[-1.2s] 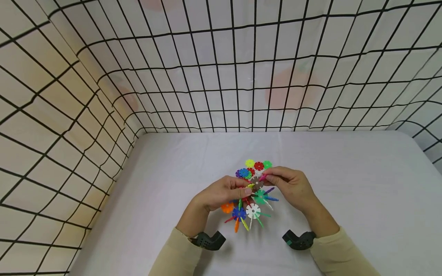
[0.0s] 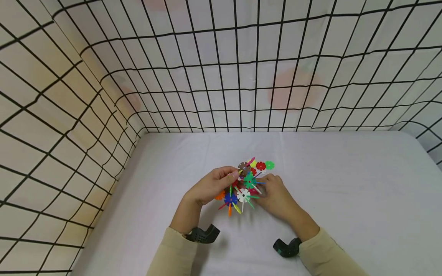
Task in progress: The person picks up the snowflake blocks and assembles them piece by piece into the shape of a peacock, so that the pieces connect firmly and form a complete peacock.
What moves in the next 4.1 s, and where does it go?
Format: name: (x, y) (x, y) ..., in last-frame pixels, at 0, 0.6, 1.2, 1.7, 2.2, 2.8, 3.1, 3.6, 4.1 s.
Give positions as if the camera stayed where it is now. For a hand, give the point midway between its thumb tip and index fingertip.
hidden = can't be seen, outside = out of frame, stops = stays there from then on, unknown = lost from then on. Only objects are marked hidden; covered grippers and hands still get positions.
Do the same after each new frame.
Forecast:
multicolored snowflake block peacock tail assembly: (239, 189) (240, 191) (245, 194) (245, 195) (244, 177) (245, 162) (242, 160) (234, 155) (234, 156)
pink snowflake block: (251, 161) (253, 165) (257, 169) (257, 170) (236, 152) (221, 153) (218, 152) (208, 154) (207, 156)
pink snowflake block: (254, 190) (261, 174) (262, 175) (261, 176) (242, 153) (227, 149) (224, 149) (212, 149) (210, 151)
left hand: (243, 178) (246, 180) (251, 184) (252, 183) (242, 166) (241, 158) (240, 156) (236, 154) (244, 161)
right hand: (256, 190) (266, 175) (268, 176) (267, 177) (272, 173) (264, 181) (262, 184) (258, 185) (264, 179)

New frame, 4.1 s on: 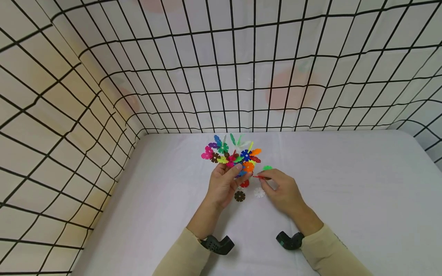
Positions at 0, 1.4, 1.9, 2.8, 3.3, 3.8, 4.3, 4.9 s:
pink snowflake block: (209, 151) (215, 152) (215, 155) (207, 153) (207, 153) (209, 152) (216, 150) (218, 149)
red snowflake block: (261, 177) (264, 175) (264, 171) (254, 168) (254, 167) (256, 170) (261, 175) (262, 178)
white snowflake block: (259, 192) (259, 192) (259, 192) (259, 192) (269, 193) (269, 173) (263, 169) (262, 171)
right hand: (262, 179) (264, 175) (263, 174) (263, 193) (268, 196) (268, 174) stops

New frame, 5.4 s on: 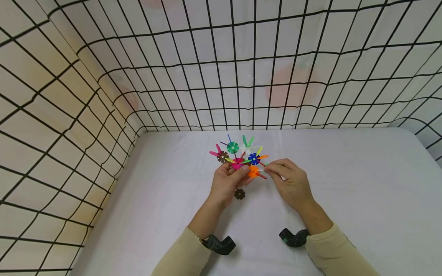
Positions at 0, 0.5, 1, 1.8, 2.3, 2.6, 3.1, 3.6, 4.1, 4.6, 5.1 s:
multicolored snowflake block peacock tail assembly: (239, 155) (241, 155) (240, 156) (273, 175) (300, 182) (306, 181) (311, 179) stops
red snowflake block: (262, 176) (262, 177) (262, 176) hidden hidden hidden hidden (335, 188) stops
white snowflake block: (262, 169) (261, 170) (261, 170) (298, 181) (321, 184) (330, 184) hidden hidden hidden hidden hidden
blue snowflake block: hidden hidden hidden (243, 171) (243, 171) (243, 171) (243, 171) (243, 176) (254, 177) (263, 173) (261, 175)
green snowflake block: hidden hidden hidden hidden (248, 174) (248, 174) (248, 174) (246, 179) (256, 183) (254, 178) (254, 179)
left hand: (249, 165) (249, 165) (250, 164) (261, 179) (280, 187) (278, 187) (248, 171) (247, 175) (257, 181) (255, 176) (256, 178)
right hand: (268, 171) (268, 172) (267, 172) (300, 181) (324, 185) (331, 184) (315, 170) (277, 179) (262, 176) (269, 172) (267, 175)

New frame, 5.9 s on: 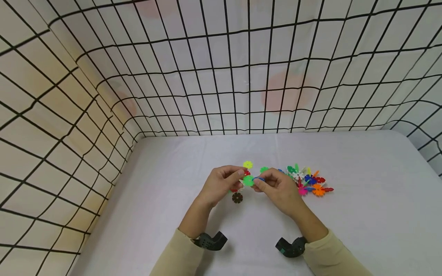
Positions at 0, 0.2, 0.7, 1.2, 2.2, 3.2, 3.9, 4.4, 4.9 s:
blue snowflake block: (259, 179) (263, 176) (265, 180) (266, 183) (264, 182) (269, 182) (266, 186) (263, 188) (262, 191)
green snowflake block: (249, 181) (254, 178) (256, 177) (260, 178) (261, 174) (263, 174) (250, 186) (253, 184) (252, 188)
red snowflake block: (235, 189) (235, 189) (236, 183) (252, 183) (254, 174) (260, 181) (248, 195) (252, 193) (253, 196)
purple snowflake block: (235, 178) (235, 178) (235, 178) (235, 178) (235, 178) (235, 178) (236, 179) (244, 177) (246, 179)
left hand: (247, 172) (239, 177) (238, 182) (252, 184) (254, 179) (241, 175) (236, 178) (245, 174) (248, 177)
right hand: (259, 181) (262, 177) (262, 172) (264, 173) (266, 172) (266, 170) (255, 182) (258, 179) (256, 182)

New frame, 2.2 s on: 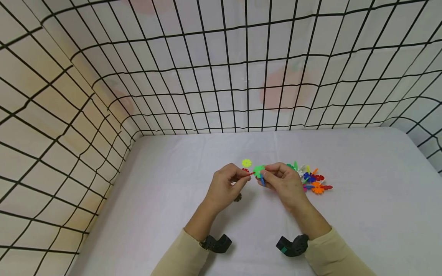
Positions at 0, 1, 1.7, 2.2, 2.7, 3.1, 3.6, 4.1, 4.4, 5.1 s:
blue snowflake block: (262, 180) (267, 180) (264, 184) (262, 187) stops
green snowflake block: (259, 172) (261, 173) (249, 184) (252, 182) (250, 187) (251, 179) (249, 179) (254, 176) (255, 180) (253, 183)
red snowflake block: (251, 174) (256, 180) (246, 194) (250, 192) (250, 197) (250, 193) (250, 189) (250, 184) (252, 189) (250, 192)
purple snowflake block: (233, 178) (233, 178) (234, 177) (242, 176) (245, 178) (249, 169) stops
left hand: (253, 178) (240, 174) (235, 177) (243, 173) (247, 175) (255, 175) (254, 175) (255, 174) (248, 169) (256, 173)
right hand: (265, 171) (265, 168) (253, 181) (256, 177) (255, 180) (256, 175) (255, 175) (259, 172) (258, 175) (255, 177)

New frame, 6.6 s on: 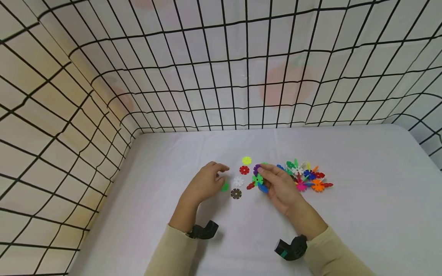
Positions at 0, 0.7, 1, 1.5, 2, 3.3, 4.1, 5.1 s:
multicolored snowflake block peacock tail assembly: (303, 176) (303, 176) (303, 176) (303, 176) (303, 176) (294, 178) (270, 164) (251, 153)
blue snowflake block: (263, 188) (261, 188) (262, 187) (261, 188) (266, 188) (317, 176) (299, 174) (268, 178)
green snowflake block: (258, 180) (258, 181) (259, 181) (259, 181) (263, 180) (311, 168) (295, 164) (265, 165)
red snowflake block: (251, 186) (255, 191) (258, 192) (257, 191) (261, 190) hidden hidden hidden
purple snowflake block: (258, 169) (254, 174) (255, 173) (255, 173) (259, 173) (309, 159) (296, 154) (275, 159)
green snowflake block: (225, 187) (242, 174) (244, 172) (247, 174) (251, 175) (301, 161) hidden hidden
left hand: (232, 174) (243, 173) (248, 175) (249, 176) (255, 177) (279, 175) (271, 164) (258, 158)
right hand: (260, 168) (258, 170) (260, 169) (260, 170) (264, 169) (315, 157) (301, 153) (275, 157)

